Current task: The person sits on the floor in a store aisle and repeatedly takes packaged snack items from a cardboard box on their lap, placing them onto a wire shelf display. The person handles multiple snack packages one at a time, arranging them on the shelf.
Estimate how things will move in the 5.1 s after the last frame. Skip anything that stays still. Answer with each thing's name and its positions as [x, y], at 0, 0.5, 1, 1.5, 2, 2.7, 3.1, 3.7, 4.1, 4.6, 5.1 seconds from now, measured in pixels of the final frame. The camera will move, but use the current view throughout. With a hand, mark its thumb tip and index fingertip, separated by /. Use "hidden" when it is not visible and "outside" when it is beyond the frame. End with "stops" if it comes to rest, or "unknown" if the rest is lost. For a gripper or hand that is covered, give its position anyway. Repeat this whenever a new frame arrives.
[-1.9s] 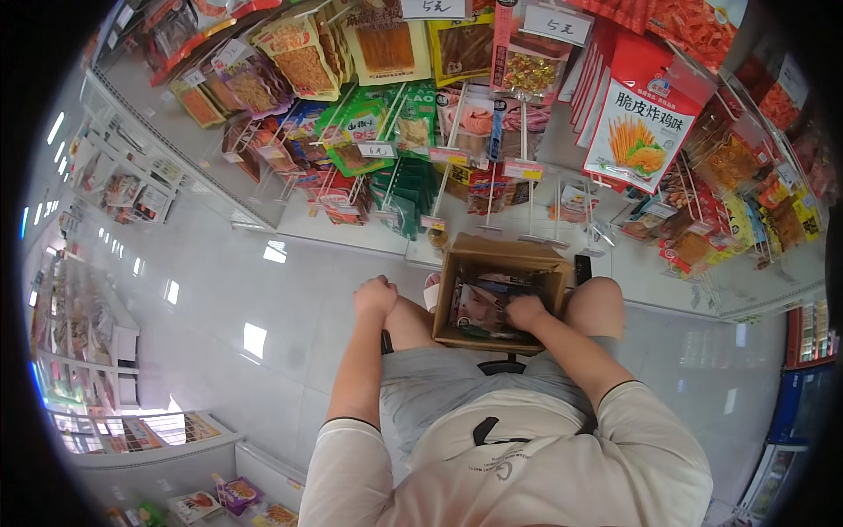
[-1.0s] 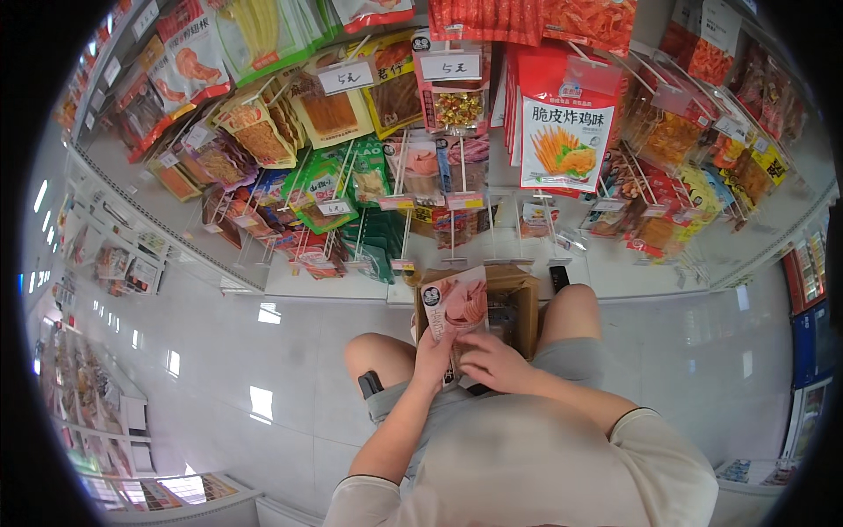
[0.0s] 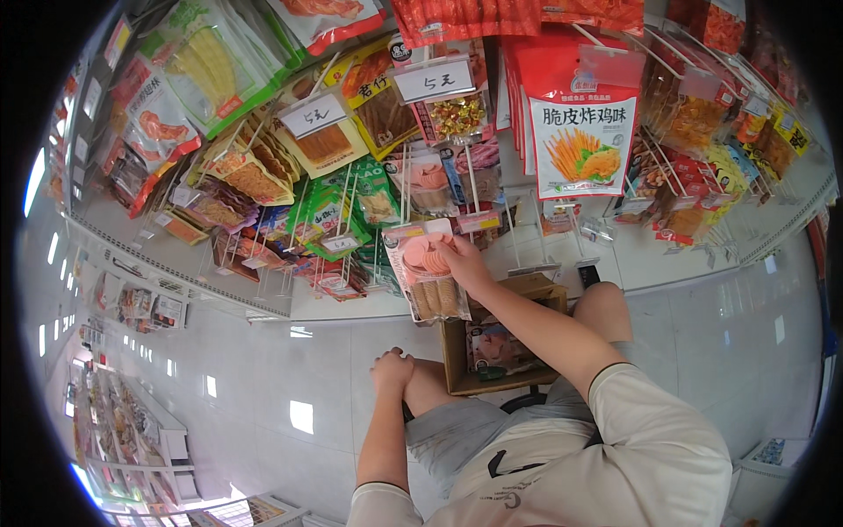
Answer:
pink hawthorn snack packet: [428, 271] [419, 264] [414, 210] [428, 193] stops
pink hawthorn snack packet: [498, 348] [498, 348] [498, 348] [498, 348] [498, 348] [496, 344] [474, 361] [443, 389] [450, 349] [431, 276] [428, 264]
left hand: [409, 356]/[398, 351] [406, 355]/[399, 357] [404, 358]/[398, 360] [404, 355]/[399, 358] [406, 352]/[400, 353] [409, 349]/[403, 339] [427, 337]/[433, 321] [424, 327]/[448, 319] [421, 313]/[429, 305] [398, 258]/[401, 247] [397, 247]/[399, 238]
right hand: [437, 243]/[432, 241] [429, 238]/[427, 237] [422, 195]/[424, 207] [482, 300]/[480, 297] [517, 340]/[519, 317] [521, 357]/[511, 349] [532, 376]/[510, 360] [471, 404]/[462, 391] [485, 388]/[479, 365] [595, 315]/[595, 301] [592, 312]/[592, 302]

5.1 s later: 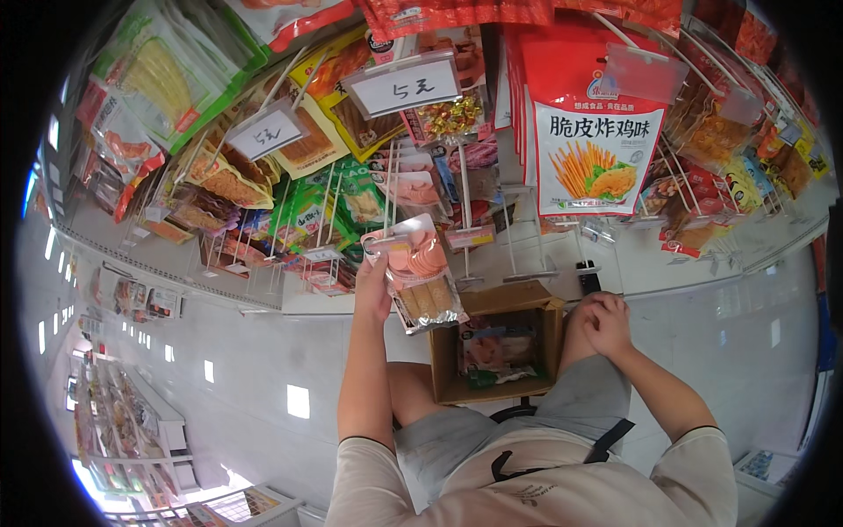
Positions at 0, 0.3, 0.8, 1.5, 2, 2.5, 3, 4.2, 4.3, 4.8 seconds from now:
pink hawthorn snack packet: [415, 274] [412, 272] [411, 227] [417, 199] stops
blue and pink snack packet: hidden hidden hidden hidden hidden [494, 336] [487, 338] [499, 376] [499, 377] [493, 287]
left hand: [383, 253]/[386, 242] [380, 254]/[385, 245] [379, 220]/[385, 216] [418, 224]/[406, 229] [406, 379]/[394, 365] [399, 362]/[397, 358] stops
right hand: [588, 324]/[589, 313] [588, 325]/[587, 313] [585, 325]/[584, 314] [581, 319]/[581, 309] [549, 354]/[539, 345] [501, 343]/[499, 335] [499, 324]/[503, 326] [523, 335]/[494, 354] [519, 340]/[498, 356] [513, 265]/[509, 257]

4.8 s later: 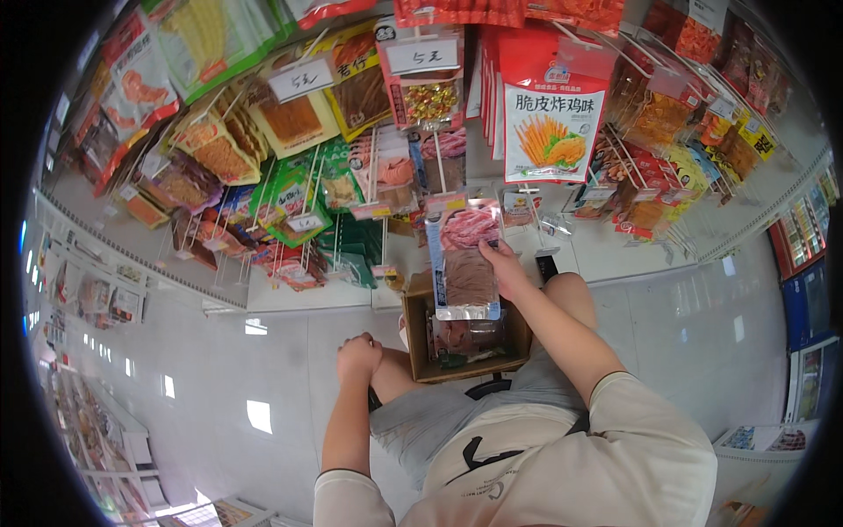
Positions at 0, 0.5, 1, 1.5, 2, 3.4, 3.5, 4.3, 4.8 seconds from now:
blue and pink snack packet: [464, 260] [449, 243] [451, 226] [453, 238] [452, 241] [444, 166] [438, 166] stops
right hand: [480, 242]/[476, 236] [459, 232]/[452, 232] [454, 223]/[445, 221] [455, 237]/[448, 237] [457, 238]/[448, 242] [457, 188]/[469, 179] [469, 253]/[473, 246] [463, 341]/[469, 327] [465, 338]/[465, 334]

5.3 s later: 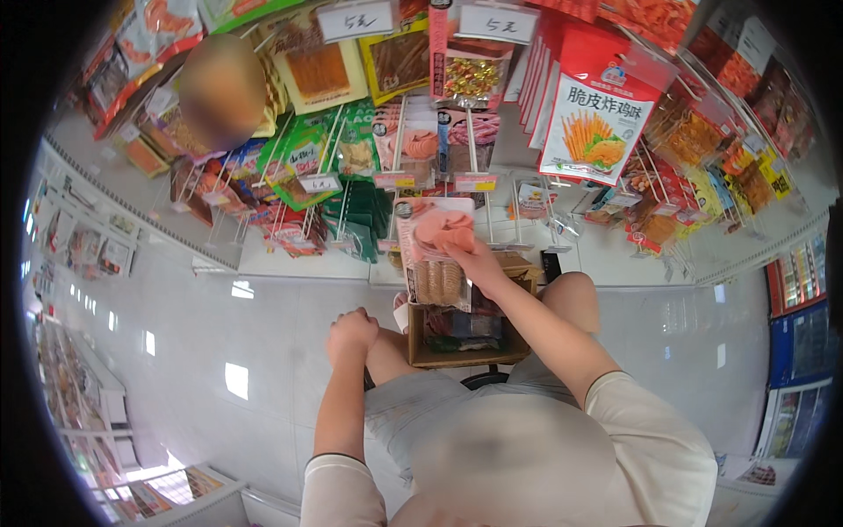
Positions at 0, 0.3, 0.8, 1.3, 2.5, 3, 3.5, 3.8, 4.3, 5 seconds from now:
pink hawthorn snack packet: [436, 252] [417, 228] [404, 221] [401, 222] [417, 157] stops
pink hawthorn snack packet: hidden hidden hidden hidden hidden [475, 318] [494, 316] [489, 321] [527, 302] [451, 251]
right hand: [447, 245]/[442, 239] [425, 217]/[421, 211] [412, 210]/[408, 208] [408, 207]/[403, 206] [476, 321]/[477, 308] [473, 311]/[472, 301] [508, 311]/[505, 299] [525, 322]/[516, 312] [537, 317]/[535, 306] [471, 239]/[484, 199]

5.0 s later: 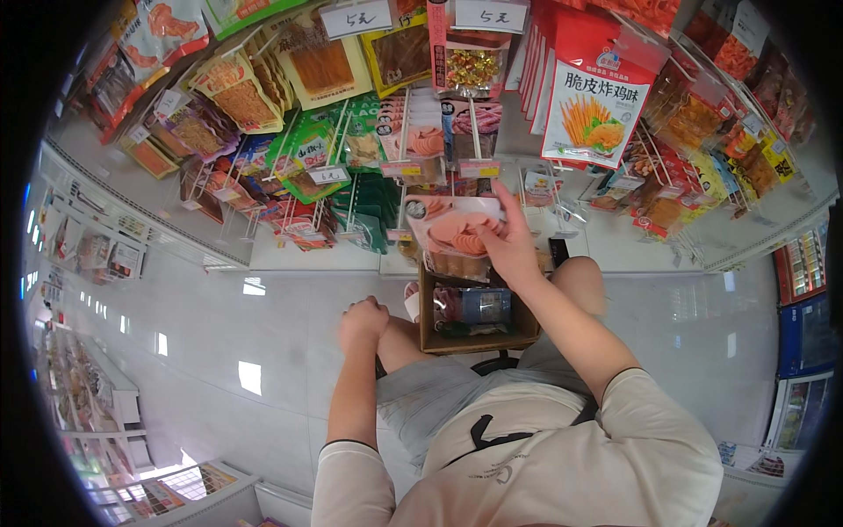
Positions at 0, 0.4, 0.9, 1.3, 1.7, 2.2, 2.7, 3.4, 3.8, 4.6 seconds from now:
pink hawthorn snack packet: [456, 237] [437, 243] [422, 222] [405, 204] [408, 202] [410, 154] stops
left hand: [378, 306]/[373, 306] [379, 308]/[374, 307] [376, 309]/[372, 312] [371, 313]/[368, 317] [371, 316]/[368, 318] [368, 315]/[364, 318] [374, 312]/[371, 315] [372, 312]/[368, 314] [377, 304]/[369, 305] [463, 294]/[461, 292]
right hand: [475, 224]/[486, 185] [443, 213]/[444, 199] [424, 178]/[424, 173] [425, 173]/[425, 169] [422, 176]/[424, 170] [424, 137]/[435, 127] [458, 306]/[455, 298] [490, 312]/[488, 279] [492, 317]/[492, 310] [491, 358]/[496, 349]

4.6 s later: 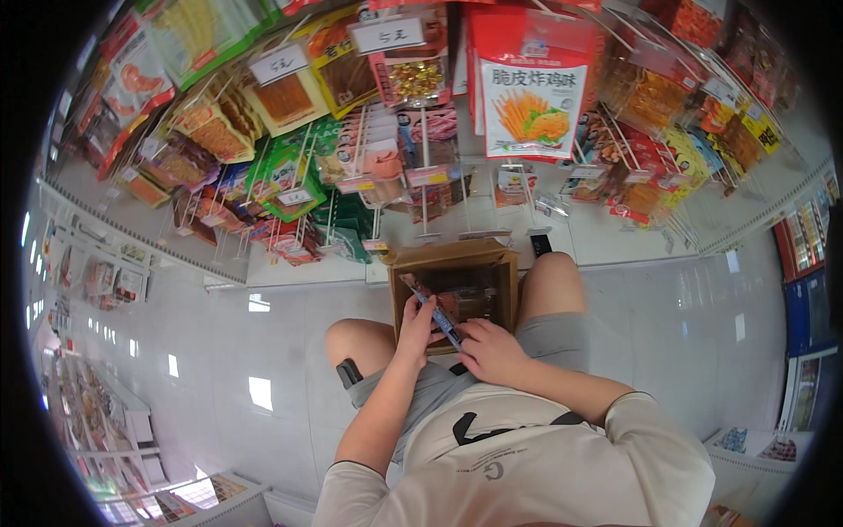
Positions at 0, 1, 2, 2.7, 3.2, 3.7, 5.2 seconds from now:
blue and pink snack packet: [435, 314] [453, 213] [443, 193] [439, 149] [427, 147] stops
pink hawthorn snack packet: [464, 302] [464, 302] [464, 302] [464, 302] [464, 302] [449, 310] [442, 319]
left hand: [431, 298]/[432, 296] [411, 205]/[416, 204] [405, 195]/[407, 192] [431, 205]/[423, 196] [349, 329]/[341, 318] [358, 321]/[350, 320] [356, 314]/[352, 317]
right hand: [461, 358]/[466, 349] [542, 258]/[540, 256] [540, 257]/[542, 259] [539, 254]/[540, 256] [521, 268]/[519, 265] [441, 302]/[442, 295] [450, 314]/[457, 308]

